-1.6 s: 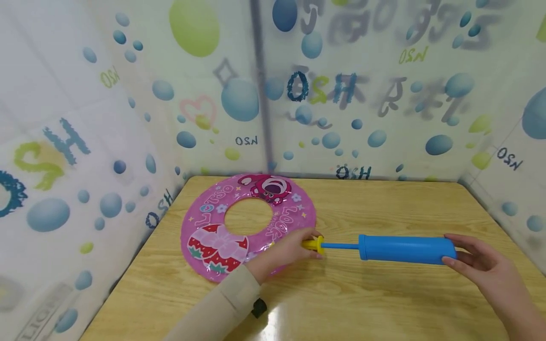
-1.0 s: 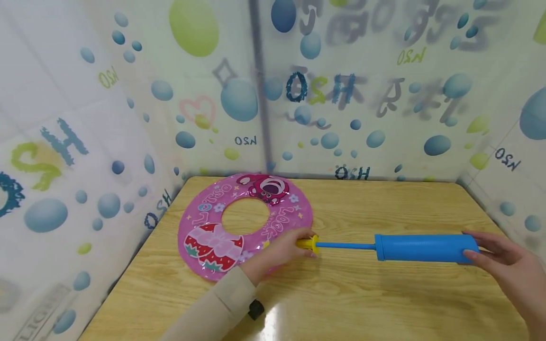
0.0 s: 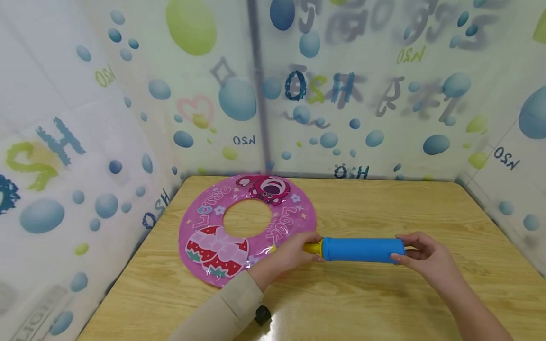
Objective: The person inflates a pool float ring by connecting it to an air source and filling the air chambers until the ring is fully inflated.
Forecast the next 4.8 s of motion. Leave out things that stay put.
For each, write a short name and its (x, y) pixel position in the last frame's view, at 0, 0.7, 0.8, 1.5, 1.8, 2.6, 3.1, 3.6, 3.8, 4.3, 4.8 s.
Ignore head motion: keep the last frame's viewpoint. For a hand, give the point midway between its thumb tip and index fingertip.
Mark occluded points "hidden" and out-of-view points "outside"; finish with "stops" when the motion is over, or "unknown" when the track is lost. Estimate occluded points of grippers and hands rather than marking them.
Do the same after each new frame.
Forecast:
blue hand air pump with yellow nozzle: (355, 250) (384, 249) (390, 248) (420, 251) (403, 252) (357, 250) (375, 242) (402, 243) (412, 246) (383, 248) (354, 249)
left hand: (320, 249) (315, 246) (314, 245) (313, 244) (315, 244) (320, 247) (318, 240) (310, 241) (307, 243) (307, 242) (313, 247)
right hand: (390, 247) (425, 248) (433, 248) (478, 249) (453, 255) (394, 251) (419, 240) (454, 240) (463, 239) (428, 247) (391, 249)

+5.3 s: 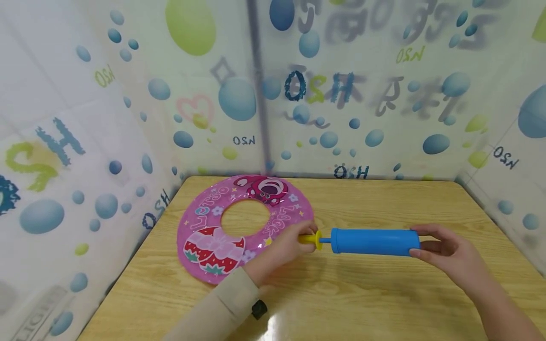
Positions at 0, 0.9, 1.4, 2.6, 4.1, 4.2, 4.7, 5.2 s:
blue hand air pump with yellow nozzle: (364, 242) (402, 249) (368, 250) (374, 239) (347, 248) (343, 249) (366, 244) (387, 242)
left hand: (314, 239) (300, 244) (302, 247) (306, 243) (307, 248) (307, 248) (307, 244) (298, 242)
right hand: (407, 240) (453, 247) (411, 249) (419, 235) (384, 250) (381, 253) (408, 242) (436, 238)

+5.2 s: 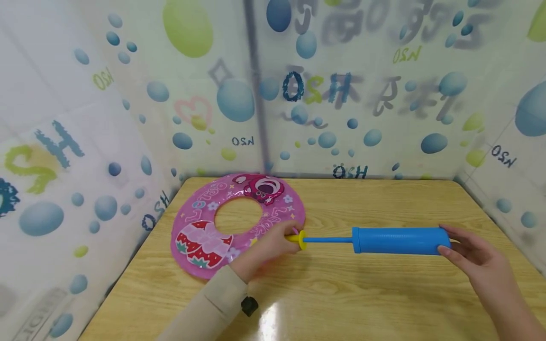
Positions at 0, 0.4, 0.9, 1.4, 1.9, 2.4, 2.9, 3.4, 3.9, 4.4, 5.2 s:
blue hand air pump with yellow nozzle: (386, 241) (390, 244) (358, 245) (346, 245) (368, 239) (391, 241) (368, 247) (346, 250) (353, 244) (386, 244) (370, 248)
left hand: (298, 242) (297, 243) (305, 244) (309, 245) (302, 243) (295, 245) (300, 247) (306, 248) (305, 248) stops
right hand: (436, 235) (438, 240) (398, 244) (384, 242) (412, 234) (441, 237) (410, 243) (382, 247) (393, 238) (434, 240) (412, 245)

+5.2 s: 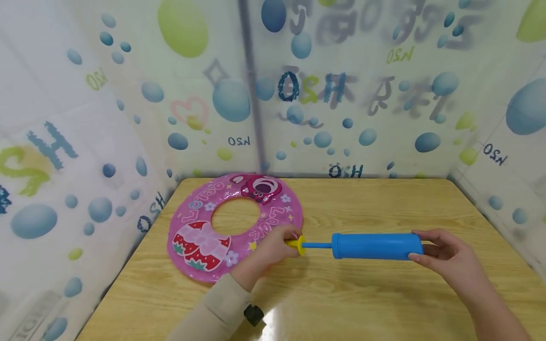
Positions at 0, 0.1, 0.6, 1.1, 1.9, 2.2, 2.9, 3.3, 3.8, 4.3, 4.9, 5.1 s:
blue hand air pump with yellow nozzle: (365, 246) (360, 246) (339, 249) (352, 239) (390, 243) (380, 248) (337, 247) (340, 246) (373, 242) (399, 246) (358, 249) (347, 249)
right hand: (406, 242) (400, 242) (375, 247) (392, 233) (446, 236) (429, 246) (374, 250) (378, 244) (420, 238) (451, 238) (399, 245) (385, 247)

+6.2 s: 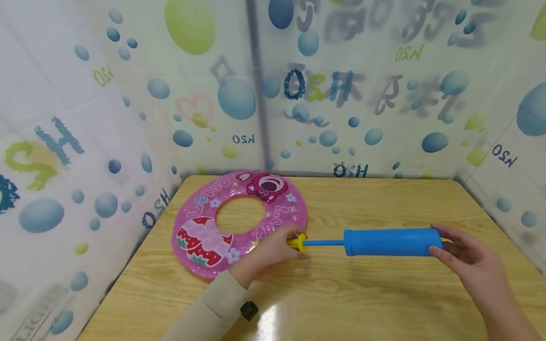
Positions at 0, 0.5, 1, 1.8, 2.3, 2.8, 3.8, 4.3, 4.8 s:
blue hand air pump with yellow nozzle: (379, 242) (393, 250) (361, 250) (343, 246) (384, 242) (396, 245) (348, 250) (377, 241) (408, 247)
right hand: (428, 235) (441, 244) (402, 249) (381, 240) (437, 236) (449, 241) (387, 248) (423, 237) (464, 239)

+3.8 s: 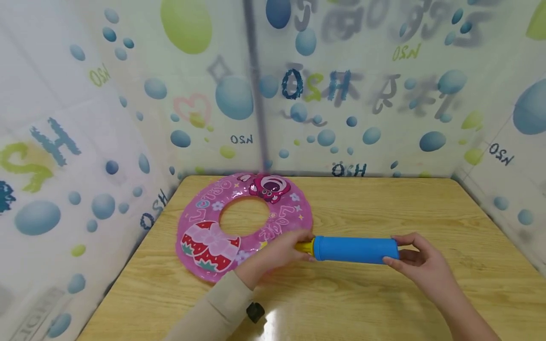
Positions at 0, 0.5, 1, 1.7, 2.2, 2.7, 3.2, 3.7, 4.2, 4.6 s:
blue hand air pump with yellow nozzle: (347, 249) (376, 240) (407, 245) (367, 249) (347, 251) (364, 244) (403, 247) (379, 255) (353, 255) (342, 255)
left hand: (312, 248) (310, 241) (301, 244) (304, 250) (309, 252) (306, 248) (300, 248) (299, 250) (302, 252) (307, 252)
right hand: (385, 247) (422, 235) (462, 238) (410, 248) (385, 250) (407, 240) (455, 240) (425, 256) (391, 257) (379, 256)

